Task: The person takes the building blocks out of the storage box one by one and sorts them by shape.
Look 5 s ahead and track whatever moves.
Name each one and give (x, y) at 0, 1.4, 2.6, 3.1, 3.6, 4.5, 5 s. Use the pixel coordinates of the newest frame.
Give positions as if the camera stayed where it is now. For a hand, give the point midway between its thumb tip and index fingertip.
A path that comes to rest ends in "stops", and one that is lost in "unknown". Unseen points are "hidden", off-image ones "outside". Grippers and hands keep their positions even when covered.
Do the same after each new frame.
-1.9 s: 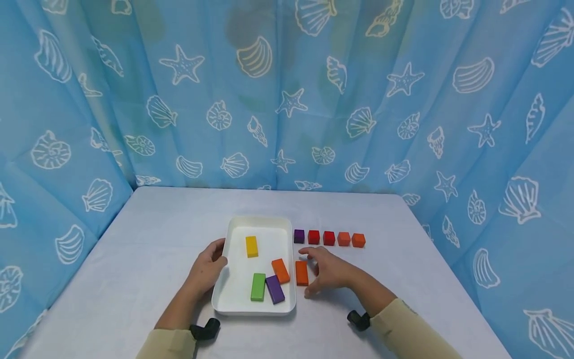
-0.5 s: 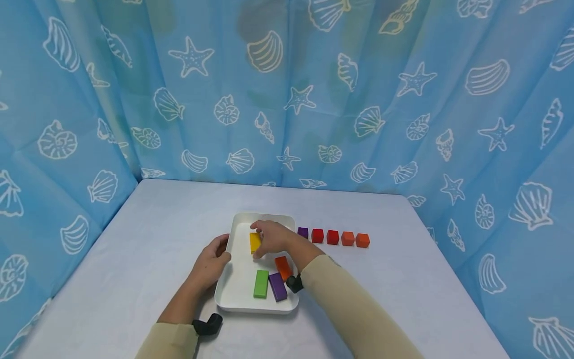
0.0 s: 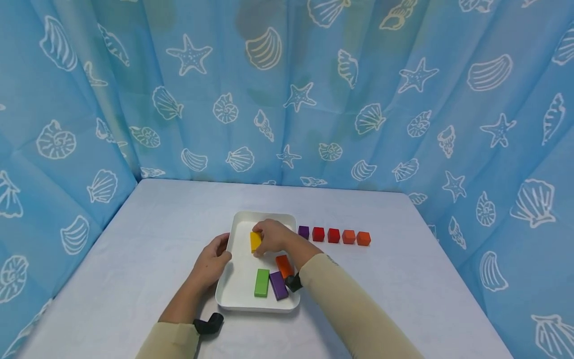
yellow rectangular block: (256, 241) (317, 260) (326, 270) stops
orange rectangular block: (284, 266) (284, 266) (284, 266) (284, 266) (283, 267) (260, 258) (259, 257)
right hand: (259, 240) (315, 259) (324, 270) (314, 253) (289, 266) (261, 256) (264, 257)

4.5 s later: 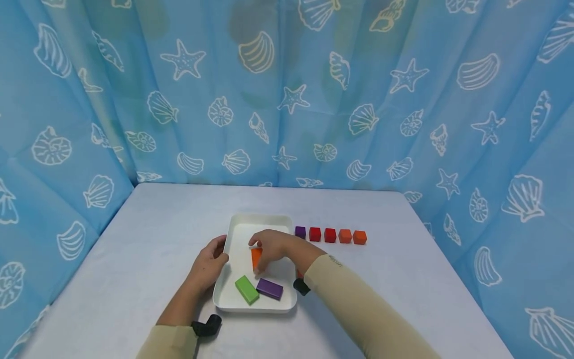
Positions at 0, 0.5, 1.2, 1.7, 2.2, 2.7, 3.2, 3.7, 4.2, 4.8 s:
orange rectangular block: (257, 259) (256, 258) (252, 254) (271, 245) (313, 256) (336, 268) stops
right hand: (258, 257) (260, 258) (254, 255) (273, 245) (314, 256) (335, 266) (337, 270) (338, 269) (330, 262) (278, 264)

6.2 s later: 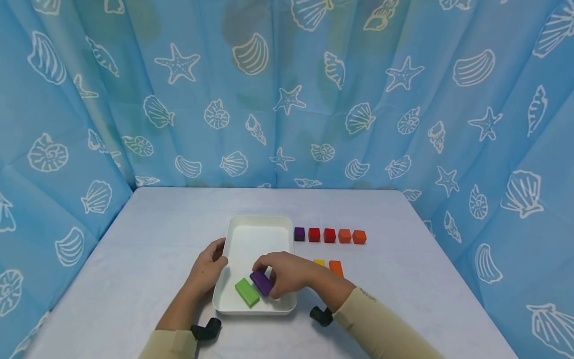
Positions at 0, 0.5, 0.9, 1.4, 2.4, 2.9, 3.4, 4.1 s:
purple rectangular block: (261, 282) (285, 269) (325, 263) (353, 266) stops
right hand: (267, 281) (288, 268) (326, 263) (352, 267) (347, 261) (294, 260) (255, 281) (250, 289)

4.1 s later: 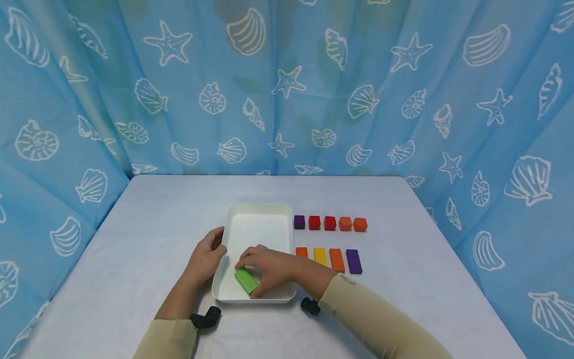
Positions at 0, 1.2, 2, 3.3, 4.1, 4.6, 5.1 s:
green rectangular block: (246, 280) (331, 257) (370, 259) stops
right hand: (249, 279) (329, 255) (365, 257) stops

